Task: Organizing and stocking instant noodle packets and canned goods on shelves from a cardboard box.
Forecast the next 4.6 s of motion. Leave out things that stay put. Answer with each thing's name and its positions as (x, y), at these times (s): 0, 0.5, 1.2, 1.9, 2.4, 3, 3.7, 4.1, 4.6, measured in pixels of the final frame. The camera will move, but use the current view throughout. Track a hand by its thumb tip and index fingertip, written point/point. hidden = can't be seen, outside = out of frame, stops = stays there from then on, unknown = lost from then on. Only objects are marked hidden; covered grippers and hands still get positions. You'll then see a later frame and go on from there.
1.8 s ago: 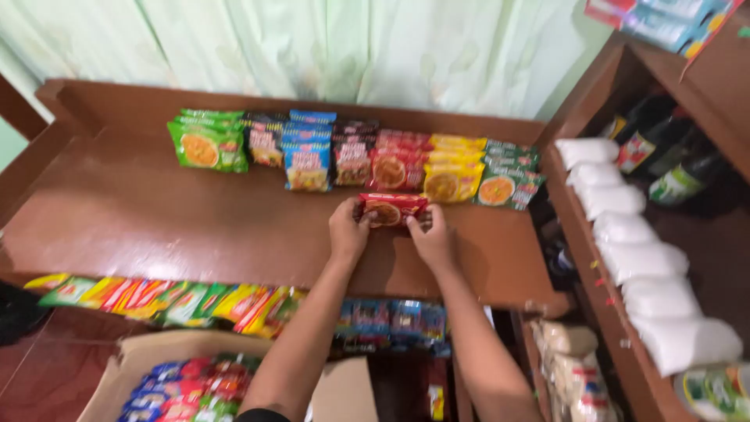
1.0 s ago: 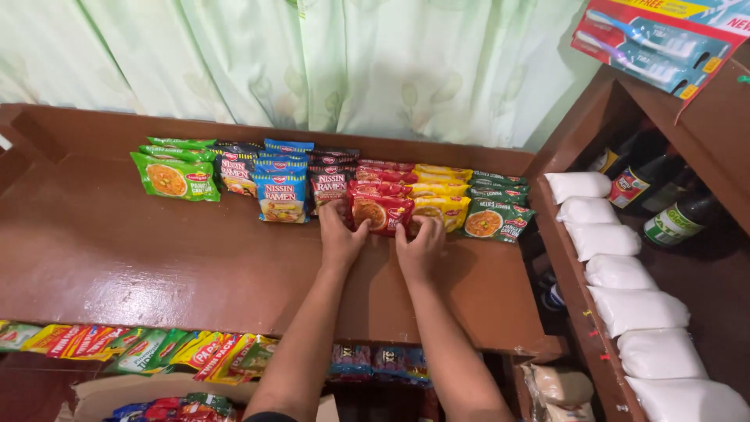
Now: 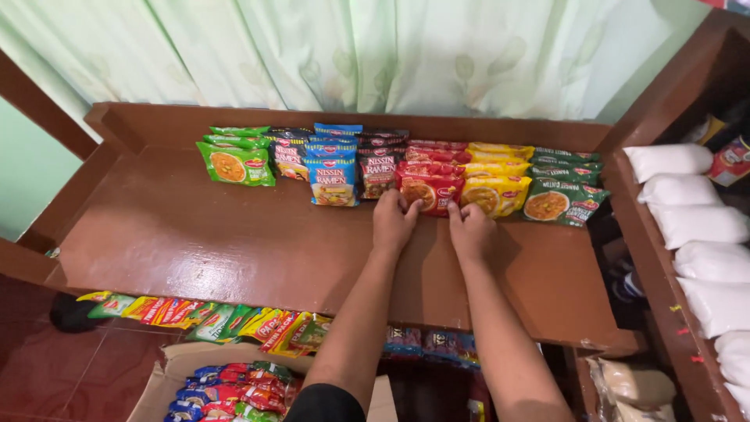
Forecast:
green pancit canton noodle packet: hidden hidden outside (236, 421) outside outside outside outside outside
left hand: (419, 201)/(400, 207) (420, 200)/(402, 205) (162, 388)/(164, 381) outside/(230, 411) (205, 416)/(210, 419) (127, 418)/outside outside outside outside
right hand: (451, 203)/(461, 217) (457, 202)/(467, 216) (330, 349)/(336, 359) outside/(257, 418) (240, 419)/(240, 415) outside/(196, 412) (193, 409)/(192, 410) (202, 414)/(197, 410) outside

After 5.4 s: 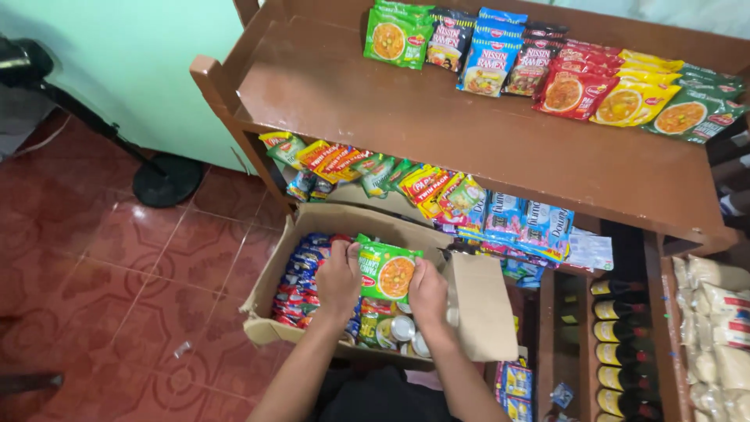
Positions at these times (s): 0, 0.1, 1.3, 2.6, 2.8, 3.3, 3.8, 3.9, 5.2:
green pancit canton noodle packet: (387, 272) (381, 260) (350, 163) (406, 51) (401, 50) (403, 54) (404, 53) (404, 54) hidden
green pancit canton noodle packet: hidden hidden (320, 235) hidden hidden hidden hidden hidden (366, 278)
left hand: (355, 245)/(349, 248) (345, 234)/(340, 238) (333, 157)/(337, 133) (381, 47)/(374, 28) (380, 47)/(371, 31) (385, 50)/(366, 26) (385, 50)/(361, 24) (385, 48)/(358, 24) (357, 279)/(358, 267)
right hand: (419, 261)/(417, 259) (416, 251)/(413, 250) (365, 154)/(383, 116) (414, 48)/(425, 41) (412, 45)/(425, 40) (412, 45)/(427, 40) (409, 45)/(431, 40) (410, 49)/(434, 44) (369, 275)/(369, 272)

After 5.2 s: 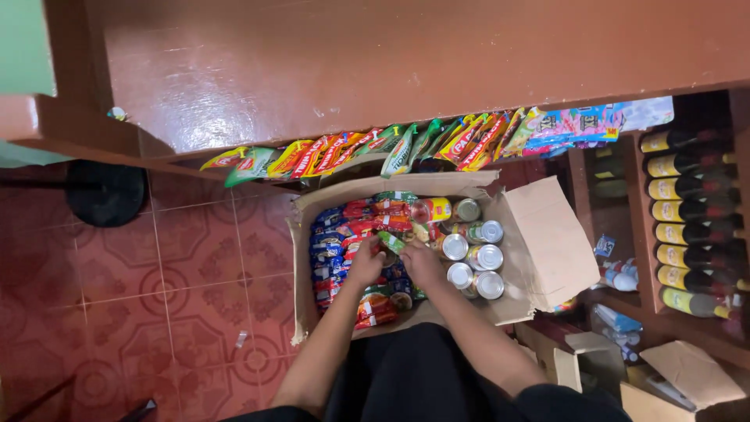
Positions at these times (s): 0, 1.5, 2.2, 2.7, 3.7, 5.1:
green pancit canton noodle packet: (391, 243) (448, 271) (461, 274) (460, 280) (406, 202) outside
left hand: (384, 253)/(379, 236) (413, 248)/(404, 260) (424, 262)/(432, 262) (422, 268)/(419, 269) (342, 196)/(333, 171) outside
right hand: (402, 256)/(400, 252) (494, 255)/(471, 249) (503, 260)/(481, 253) (501, 268)/(486, 265) (427, 204)/(441, 166) outside

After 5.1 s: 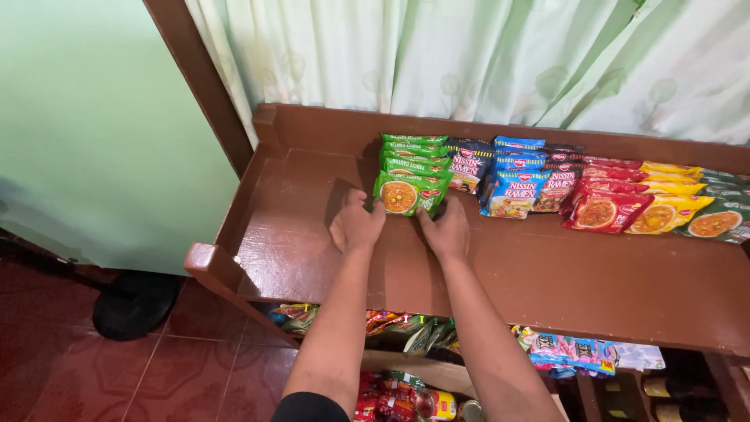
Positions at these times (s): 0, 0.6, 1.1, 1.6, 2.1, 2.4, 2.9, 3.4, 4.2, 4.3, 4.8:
pair of red noodle packets: hidden hidden hidden (399, 414) (399, 414) (399, 414) (387, 401) (411, 417) outside outside outside
left hand: (377, 201)/(363, 196) (386, 204)/(361, 195) (383, 203)/(359, 196) (343, 231)/(335, 222) outside outside/(377, 413) outside outside/(371, 408) outside outside outside
right hand: (420, 209)/(440, 202) (421, 210)/(448, 192) (420, 207)/(446, 190) (445, 274)/(483, 240) outside outside/(410, 400) (402, 416)/(403, 387) (424, 418)/(428, 411) outside outside outside

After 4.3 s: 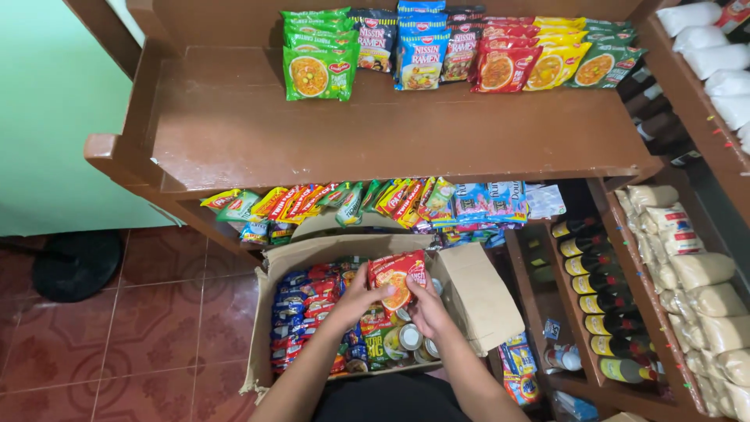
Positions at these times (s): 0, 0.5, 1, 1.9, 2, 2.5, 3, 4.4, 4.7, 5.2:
pair of red noodle packets: (397, 279) (409, 281) (411, 283) (420, 288) (427, 288) (476, 288) (475, 291) (529, 73) (531, 66) (533, 66)
left hand: (393, 288)/(384, 263) (384, 279)/(380, 278) (380, 280)/(380, 283) (414, 292)/(389, 279) (417, 290)/(392, 276) (446, 283)/(434, 263) (450, 291)/(439, 270) (512, 88)/(495, 67) (513, 80)/(494, 63) (512, 81)/(494, 64)
right hand: (411, 277)/(409, 263) (430, 272)/(420, 273) (435, 274)/(428, 270) (441, 279)/(433, 274) (451, 278)/(440, 274) (494, 286)/(479, 272) (491, 297)/(479, 283) (527, 89)/(533, 69) (527, 84)/(534, 68) (531, 82)/(541, 67)

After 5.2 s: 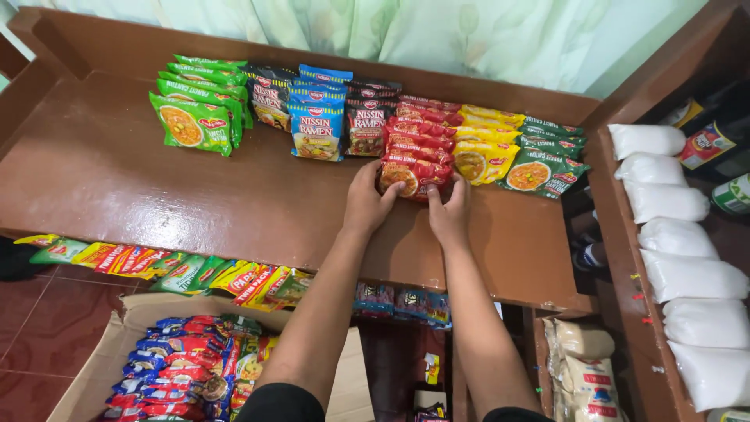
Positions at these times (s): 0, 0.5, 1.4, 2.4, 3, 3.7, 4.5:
pair of red noodle packets: (416, 175) (404, 186) (409, 181) (412, 180) (414, 181) (415, 181) (410, 188)
left hand: (401, 183)/(382, 160) (373, 185)/(370, 177) (387, 183)/(377, 172) (394, 180)/(379, 172) (400, 187)/(373, 157) (395, 184)/(370, 158) (330, 304)/(310, 287)
right hand: (431, 186)/(448, 171) (441, 184)/(445, 169) (443, 173)/(446, 169) (421, 188)/(449, 172) (423, 187)/(448, 171) (438, 183)/(454, 169) (441, 302)/(434, 287)

